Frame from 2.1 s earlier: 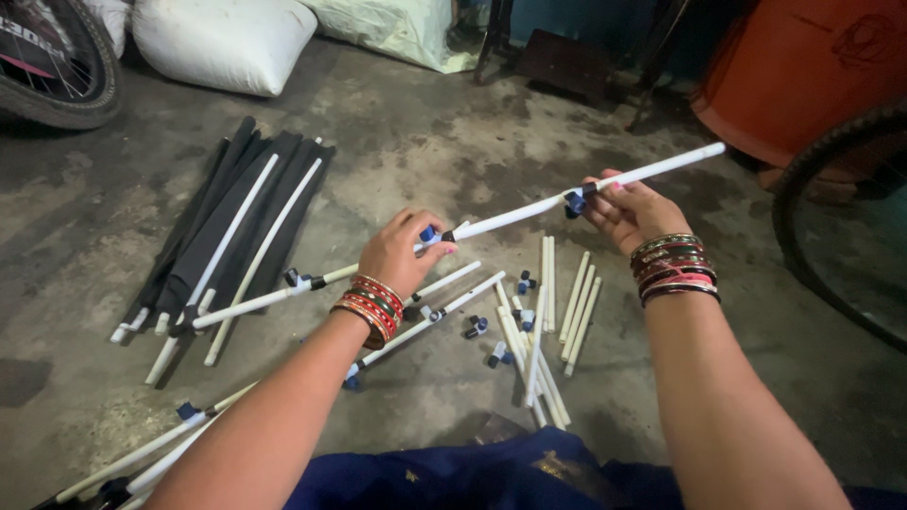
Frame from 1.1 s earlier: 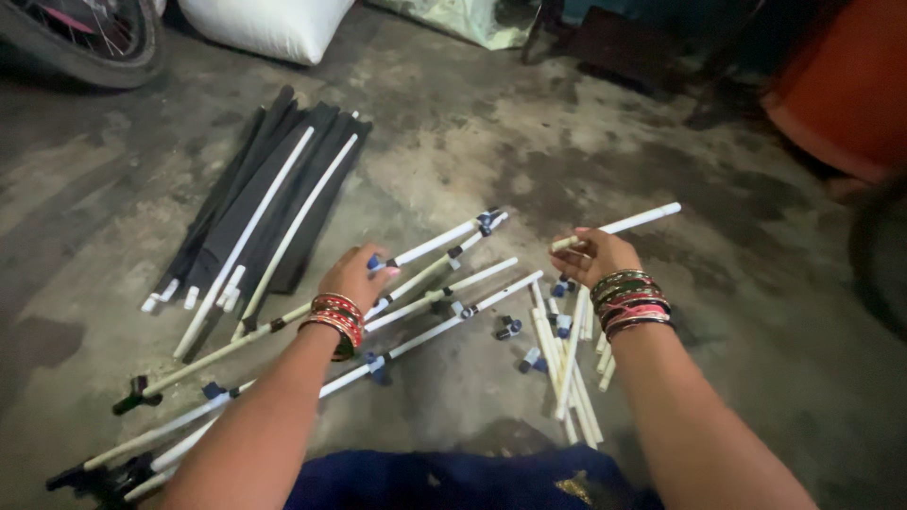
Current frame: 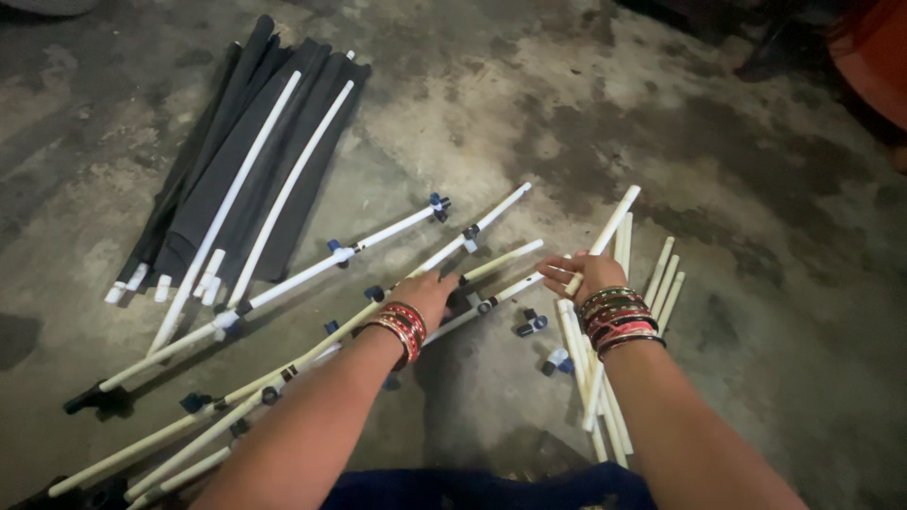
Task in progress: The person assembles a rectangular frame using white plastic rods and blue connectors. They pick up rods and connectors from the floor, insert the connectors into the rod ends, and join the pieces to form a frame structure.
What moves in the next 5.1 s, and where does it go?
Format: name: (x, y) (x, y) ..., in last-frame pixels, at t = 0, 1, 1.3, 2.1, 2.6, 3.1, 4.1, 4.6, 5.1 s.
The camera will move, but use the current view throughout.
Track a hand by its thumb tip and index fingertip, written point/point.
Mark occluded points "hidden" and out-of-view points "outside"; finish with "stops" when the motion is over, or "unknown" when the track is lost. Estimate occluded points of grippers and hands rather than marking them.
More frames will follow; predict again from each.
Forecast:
short white rod: (605, 237) (649, 253) (628, 258) (603, 269) (628, 228) (603, 239) (628, 258) (656, 235) (612, 254)
long white rod assembly with connectors: (315, 360) (315, 355) (310, 359) (303, 363) (302, 375) (301, 377) (306, 376) stops
short white rod: (503, 259) (577, 258) (558, 263) (557, 274) (568, 266) (569, 259) (572, 262) (588, 258) (581, 254)
white and black connector: hidden (508, 286) (490, 297) (489, 309) (493, 316) (502, 313) (495, 303) (500, 298) (501, 292)
left hand: (446, 307)/(455, 278) (476, 307)/(475, 282) (491, 302)/(481, 291) (505, 314)/(494, 306) (511, 308)/(507, 319) (513, 303)/(508, 316) (506, 286)/(506, 295) (509, 279)/(513, 289) (513, 277)/(510, 289)
right hand: (582, 259)/(579, 254) (581, 259)/(588, 252) (561, 265)/(572, 261) (570, 257)/(566, 258) (613, 220)/(585, 252) (603, 232)/(578, 248) (594, 247)/(583, 249) (646, 227)/(600, 259) (581, 242)/(579, 239)

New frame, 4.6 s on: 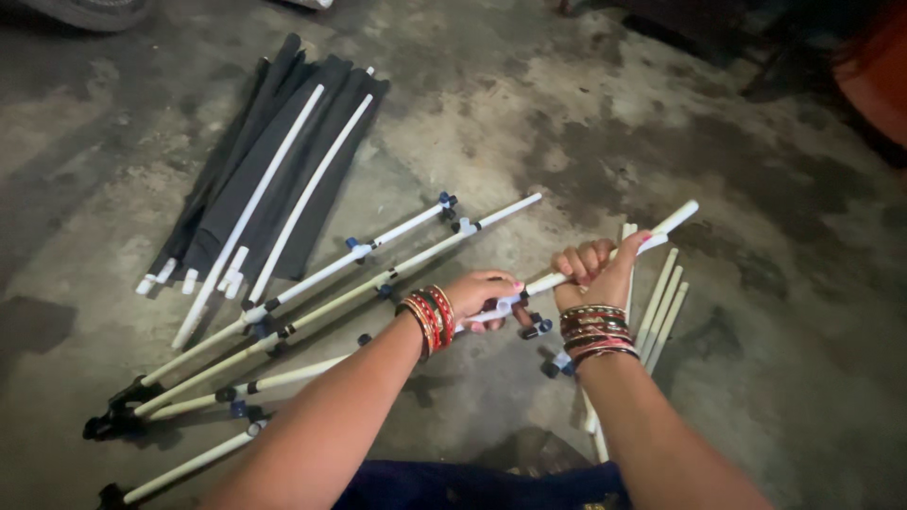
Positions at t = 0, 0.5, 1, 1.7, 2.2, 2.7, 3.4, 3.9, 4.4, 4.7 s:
short white rod: (652, 237) (615, 259) (599, 261) (556, 329) stops
long white rod assembly with connectors: (317, 368) (322, 366) (321, 366) (323, 359) (321, 359) (322, 364) (315, 357) (309, 344) stops
short white rod: (595, 265) (589, 261) (578, 257) (590, 264) (594, 277) (609, 269) (624, 298) (628, 265) (600, 239) (581, 239)
white and black connector: (509, 303) (509, 298) (505, 297) (506, 285) (506, 288) (514, 293) (528, 294) (537, 271) (499, 256) (520, 266)
left hand: (518, 285)/(522, 294) (522, 283)/(519, 295) (515, 281)/(514, 289) (521, 285)/(514, 277) (521, 288)/(519, 294) (525, 294)/(526, 294) (500, 294)/(504, 282) (528, 263)/(530, 260) (498, 245)/(505, 241) (522, 289)/(509, 236)
right hand: (653, 236)/(607, 267) (590, 251)/(588, 248) (579, 253)/(570, 245) (620, 244)/(587, 255) (621, 248)/(597, 263) (617, 231)/(594, 277) (630, 277)/(595, 273) (635, 242)/(610, 262) (563, 246)/(554, 260) (543, 254)/(538, 276)

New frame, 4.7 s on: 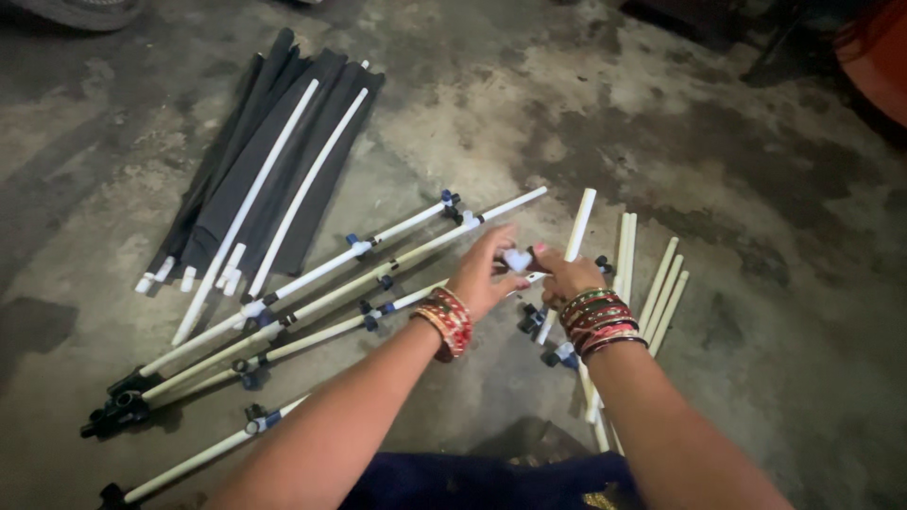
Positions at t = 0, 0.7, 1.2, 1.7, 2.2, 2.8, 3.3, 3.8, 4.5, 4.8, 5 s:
long white rod assembly with connectors: (306, 341) (305, 348) (329, 329) (332, 328) (321, 332) (253, 363) (263, 360) (278, 361) (327, 336) (325, 335) (338, 339)
short white rod: (578, 231) (598, 268) (596, 265) (598, 261) (577, 249) (581, 259) (577, 257) (581, 259) (584, 256) (583, 252) (586, 238)
white and black connector: (517, 259) (540, 278) (541, 269) (549, 272) (532, 273) (531, 274) (529, 275) (532, 273) (536, 272) (538, 269) (545, 264)
short white rod with blue band: (417, 296) (450, 297) (486, 281) (497, 285) (487, 286) (473, 282) (471, 288) (473, 283) (479, 287) (480, 285) (493, 283)
left hand: (519, 282)/(505, 229) (428, 302)/(437, 291) (467, 291)/(490, 272) (481, 295)/(501, 277) (473, 290)/(486, 277) (374, 319)/(364, 292) (383, 314)/(380, 288) (410, 310)/(408, 284) (419, 313)/(411, 286) (423, 311)/(416, 285) (441, 310)/(435, 283)
right hand: (540, 246)/(535, 269) (558, 279)/(553, 291) (560, 274)/(552, 274) (563, 267)/(555, 273) (548, 270)/(551, 276) (542, 280)/(546, 279) (543, 281)/(544, 284) (540, 295)/(544, 283) (548, 296)/(547, 288) (548, 284)/(552, 275) (558, 260)/(557, 260)

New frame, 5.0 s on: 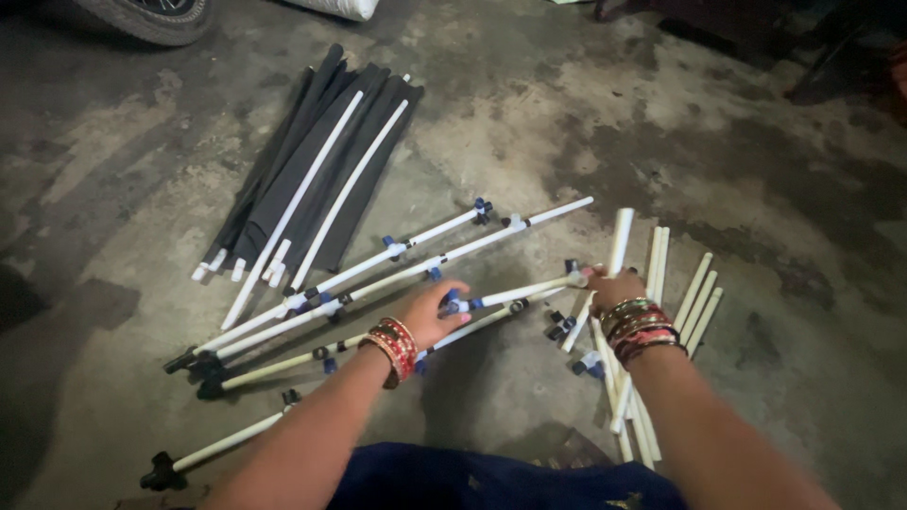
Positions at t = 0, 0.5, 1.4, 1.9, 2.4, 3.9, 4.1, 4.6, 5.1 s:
short white rod: (618, 252) (617, 253) (610, 263) (619, 283) (597, 312) (595, 327) (595, 327) (609, 314) (615, 276)
white and black connector: (574, 276) (568, 270) (553, 270) (546, 275) (547, 277) (547, 281) (546, 280) (548, 283) (542, 288)
short white rod with blue band: (520, 292) (513, 287) (500, 292) (492, 293) (495, 294) (493, 299) stops
left hand: (468, 316)/(463, 289) (441, 326)/(441, 289) (444, 329)/(447, 271) (467, 312)/(463, 299) (467, 314)/(463, 302) (465, 318)/(460, 306) stops
right hand: (588, 273)/(587, 272) (578, 267)/(579, 268) (575, 268)/(570, 271) (590, 296)/(587, 296) (577, 333)/(584, 310) (589, 335)/(603, 343) (574, 337)/(598, 354) (590, 326)/(597, 332) (587, 293)/(581, 301)

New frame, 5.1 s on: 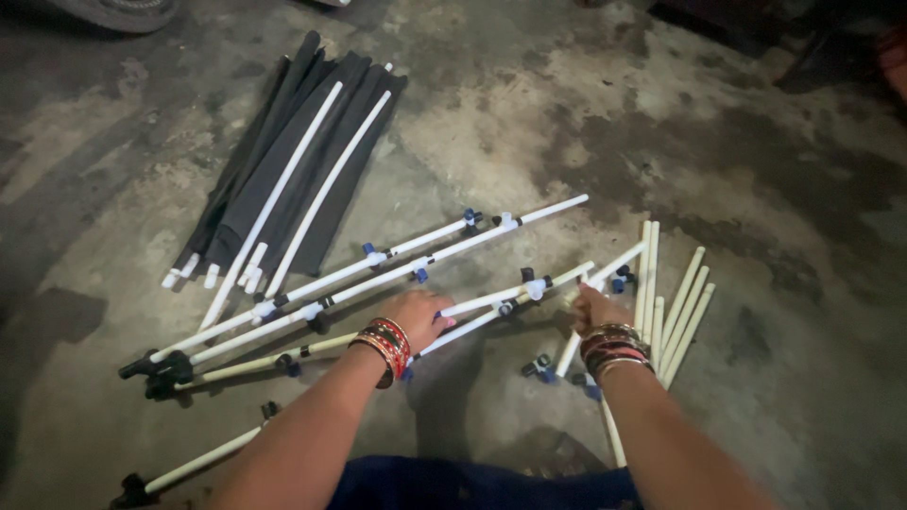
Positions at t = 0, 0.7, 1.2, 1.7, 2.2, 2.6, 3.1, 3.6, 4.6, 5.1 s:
short white rod: (570, 350) (570, 350) (570, 350) (570, 350) (570, 350) (570, 350) (570, 350) (570, 350) (618, 260) (607, 255)
long white rod assembly with connectors: (344, 340) (348, 340) (347, 339) (348, 337) (343, 339) (349, 337) (348, 341) (345, 338) (388, 326) (388, 326)
short white rod: (608, 271) (615, 271) (613, 268) (605, 264) (599, 255) (611, 271) (610, 278) (593, 265) (543, 267) (543, 267)
white and black connector: (534, 285) (535, 282) (535, 285) (533, 286) (531, 277) (538, 287) (536, 292) (524, 281) (512, 284) (512, 284)
left hand: (453, 321)/(448, 309) (453, 320)/(448, 309) (453, 319)/(448, 309) (450, 319)/(445, 309) (452, 315)/(446, 305) (453, 322)/(447, 312) (454, 325)/(449, 320) (447, 318)/(441, 307) (398, 272)/(396, 258) (423, 280)/(432, 267)
right hand: (580, 288)/(575, 296) (579, 276)/(579, 276) (578, 275)/(575, 276) (569, 271)/(569, 273) (601, 256)/(592, 260) (592, 264)/(588, 276) (589, 270)/(584, 274) (590, 288)/(589, 301) (581, 273)/(585, 270) (579, 260)/(584, 259)

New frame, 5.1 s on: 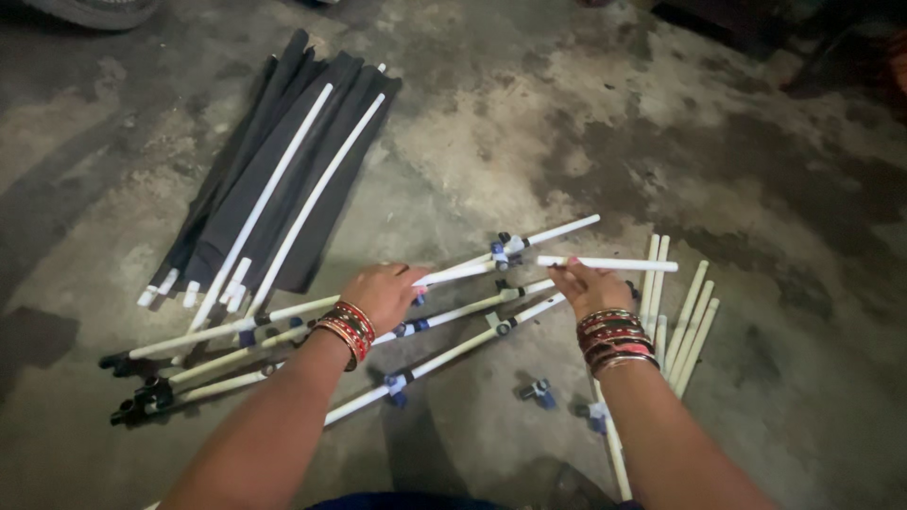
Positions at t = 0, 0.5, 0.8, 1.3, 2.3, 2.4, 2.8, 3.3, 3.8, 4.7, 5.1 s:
long white rod assembly with blue end connector: (312, 305) (329, 301) (326, 297) (341, 302) (278, 308) (277, 310) (293, 305) stops
short white rod: (607, 264) (606, 264) (601, 257) (611, 242) (482, 199) (478, 203) (492, 201) stops
long white rod assembly with connectors: (359, 402) (359, 402) (359, 402) (359, 402) (359, 402) (359, 402) (359, 402) (359, 402) (359, 402) (389, 405) (425, 392)
blue and white connector: (592, 414) (592, 414) (592, 414) (592, 414) (592, 414) (592, 414) (592, 414) (635, 429) (659, 346) (666, 320) (681, 314)
left hand: (418, 286)/(427, 272) (430, 287)/(437, 273) (434, 286)/(440, 271) (447, 284)/(448, 276) (364, 256)/(377, 249) (366, 257)/(378, 250) (439, 289)/(450, 282) (460, 337)/(466, 328) (467, 356)/(472, 302) (485, 343)/(508, 305) (512, 352)/(523, 325)
right hand: (575, 265)/(580, 264) (574, 264)/(578, 264) (563, 259)/(569, 259) (567, 254)/(566, 255) (602, 335)/(607, 334) (595, 339)/(602, 334) (599, 360)/(602, 353) (579, 389)/(615, 360) (618, 329)/(615, 303) (632, 306)/(624, 295) (650, 303)/(650, 291)

